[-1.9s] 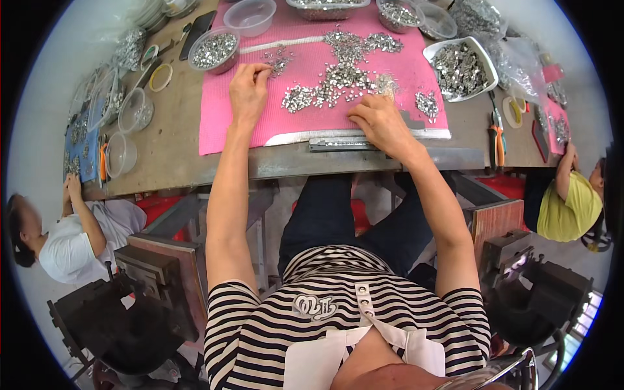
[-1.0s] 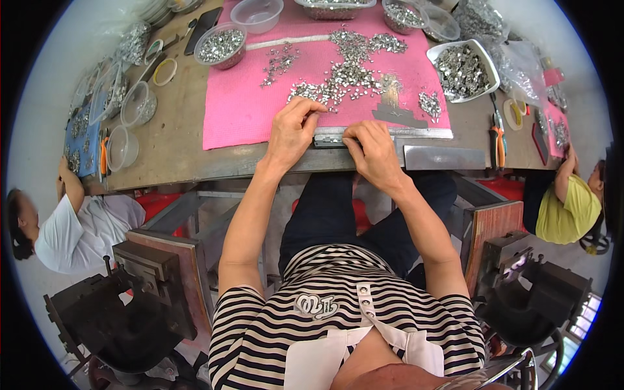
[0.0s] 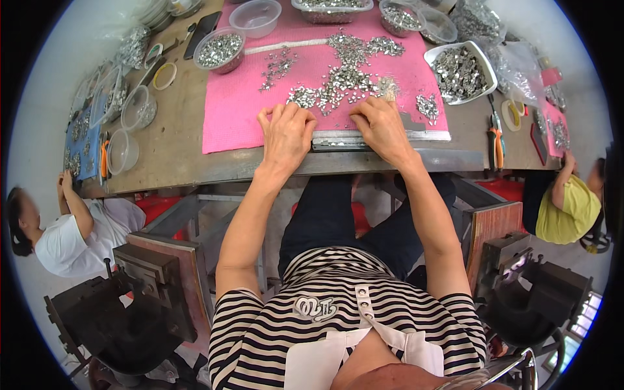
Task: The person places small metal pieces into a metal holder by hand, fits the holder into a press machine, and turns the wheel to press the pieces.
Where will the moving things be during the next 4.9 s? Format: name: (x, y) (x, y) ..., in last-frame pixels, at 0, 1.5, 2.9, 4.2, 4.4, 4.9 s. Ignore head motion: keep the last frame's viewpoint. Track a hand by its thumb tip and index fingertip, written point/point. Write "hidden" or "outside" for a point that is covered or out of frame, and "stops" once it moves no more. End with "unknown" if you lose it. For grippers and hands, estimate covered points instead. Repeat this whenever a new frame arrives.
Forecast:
left hand: (313, 123)/(311, 120) (334, 144)/(333, 139) (319, 116)/(318, 113) (331, 132)/(330, 129) (343, 141)/(343, 138) (347, 143)/(347, 139)
right hand: (353, 117)/(355, 115) (349, 145)/(350, 140) (352, 126)/(356, 123) (333, 111)/(334, 108) (331, 110)/(333, 109) (365, 139)/(368, 136)

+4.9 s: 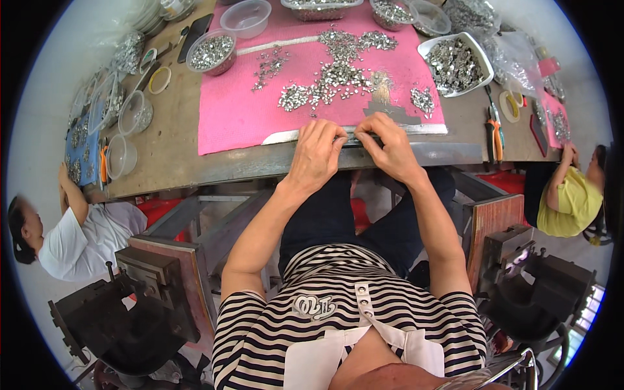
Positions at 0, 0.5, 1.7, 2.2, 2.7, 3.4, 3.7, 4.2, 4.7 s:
left hand: (341, 140)/(341, 135) (340, 142)/(341, 134) (296, 119)/(295, 117) (296, 121)/(295, 118) (344, 137)/(343, 134) (350, 142)/(351, 135) (346, 148)/(350, 131) (346, 147)/(348, 125) (312, 149)/(304, 130)
right hand: (360, 135)/(362, 131) (355, 141)/(357, 136) (323, 114)/(325, 111) (327, 112)/(331, 110) (363, 114)/(367, 110) (370, 117)/(373, 115) (368, 129)/(370, 126) (362, 141)/(364, 136) (382, 156)/(385, 130)

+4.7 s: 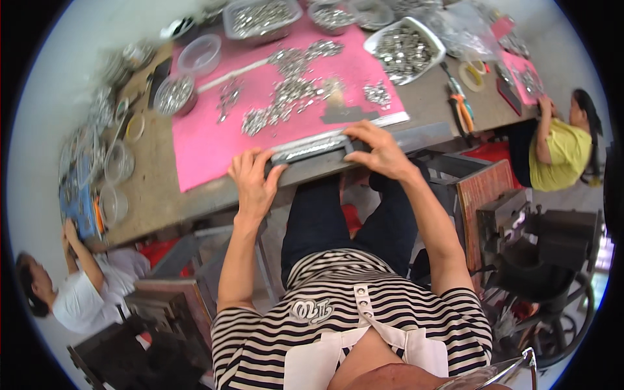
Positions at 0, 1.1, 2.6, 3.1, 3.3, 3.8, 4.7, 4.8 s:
long metal holder: (310, 150) (516, 227) (516, 230) (518, 227) (515, 226) (514, 232) (368, 152) (344, 149)
black press handwheel: (548, 330) (548, 330) (548, 322) (552, 319) (550, 320) (545, 328) (556, 305) (556, 305)
left hand: (282, 169)/(270, 152) (511, 205)/(517, 202) (494, 247)/(513, 212) (494, 246)/(515, 213) (500, 214)/(511, 197) (501, 219)/(511, 212) (339, 163)/(337, 149) (319, 163)/(316, 150)
right hand: (348, 159)/(345, 134) (492, 237)/(502, 245) (545, 351)/(541, 357) (531, 355)/(531, 365) unknown

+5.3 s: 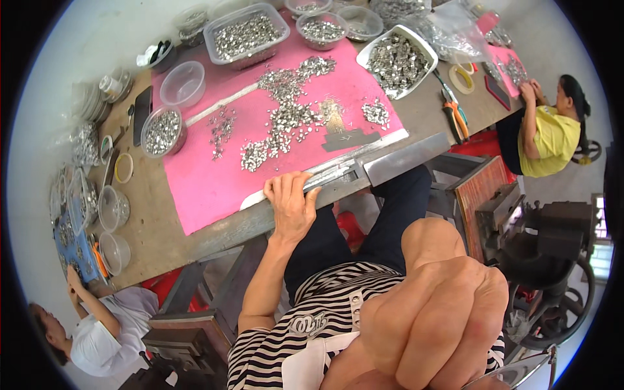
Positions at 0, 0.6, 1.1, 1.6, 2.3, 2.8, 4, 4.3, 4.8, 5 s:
long metal holder: (330, 176) (334, 182) (341, 183) (326, 187) (325, 184) (329, 178) (344, 184) stops
thin metal strip: hidden hidden hidden hidden (331, 144) (363, 144) (365, 148) stops
left hand: (317, 188)/(307, 174) (311, 185)/(305, 173) (319, 178)/(316, 166) (257, 218)/(262, 212) (309, 188)/(286, 168) (306, 189)/(290, 175) (343, 118)/(340, 117) (308, 153)/(307, 152) (311, 154)/(308, 152) (315, 152)/(313, 151)
right hand: outside (352, 169)/(349, 152) (341, 171)/(346, 146) (342, 170)/(348, 150) (350, 124)/(348, 122) (374, 126)/(371, 123) (372, 145)/(375, 140) (342, 162)/(343, 158) (336, 165)/(336, 161) (368, 167)/(368, 160)

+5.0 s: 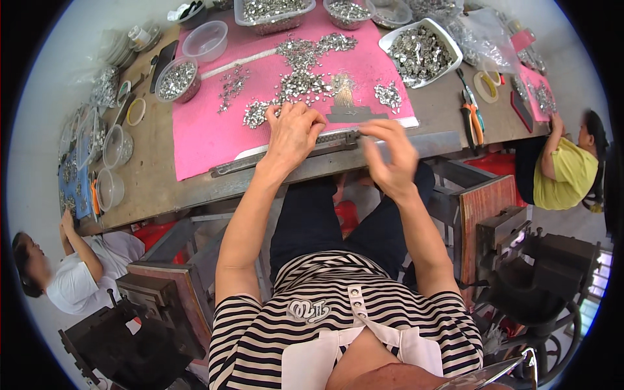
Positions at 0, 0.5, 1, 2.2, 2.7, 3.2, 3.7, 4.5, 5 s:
left hand: (320, 124)/(318, 122) (321, 137)/(320, 134) (322, 138)/(322, 134) (387, 107)/(385, 104) (337, 113)/(339, 109) (300, 141)/(300, 137) (303, 141)/(303, 136) (334, 139)/(328, 130) (324, 146)/(325, 137)
right hand: (367, 143)/(367, 134) outside outside (477, 374)/outside (387, 120)/(387, 114) (363, 112)/(364, 107) (345, 135)/(347, 132) (391, 117)/(391, 112) (382, 122)/(375, 110)

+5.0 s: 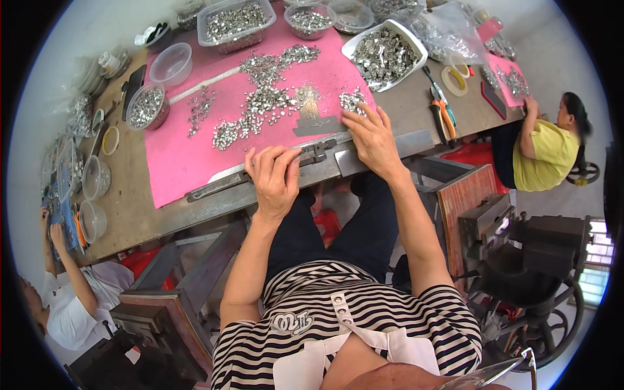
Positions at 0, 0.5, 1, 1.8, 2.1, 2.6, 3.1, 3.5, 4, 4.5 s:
long metal holder: (302, 156) (304, 154) (296, 159) (277, 165) (276, 165) (265, 171) stops
left hand: (296, 160)/(296, 151) (294, 159)/(297, 151) (287, 158)/(289, 145) (257, 149)/(243, 131) (287, 158)/(256, 132) (249, 142)/(246, 139) (254, 138)/(253, 133) (255, 136)/(253, 133) (263, 166)/(261, 163) (262, 166)/(262, 161)
right hand: (353, 129)/(345, 118) (351, 115)/(350, 111) (331, 135)/(333, 131) (307, 150)/(306, 142) (306, 151)/(305, 143) (292, 134)/(290, 132) (266, 137)/(268, 133) (278, 155)/(277, 151) (278, 159)/(277, 154) (264, 134)/(267, 131)

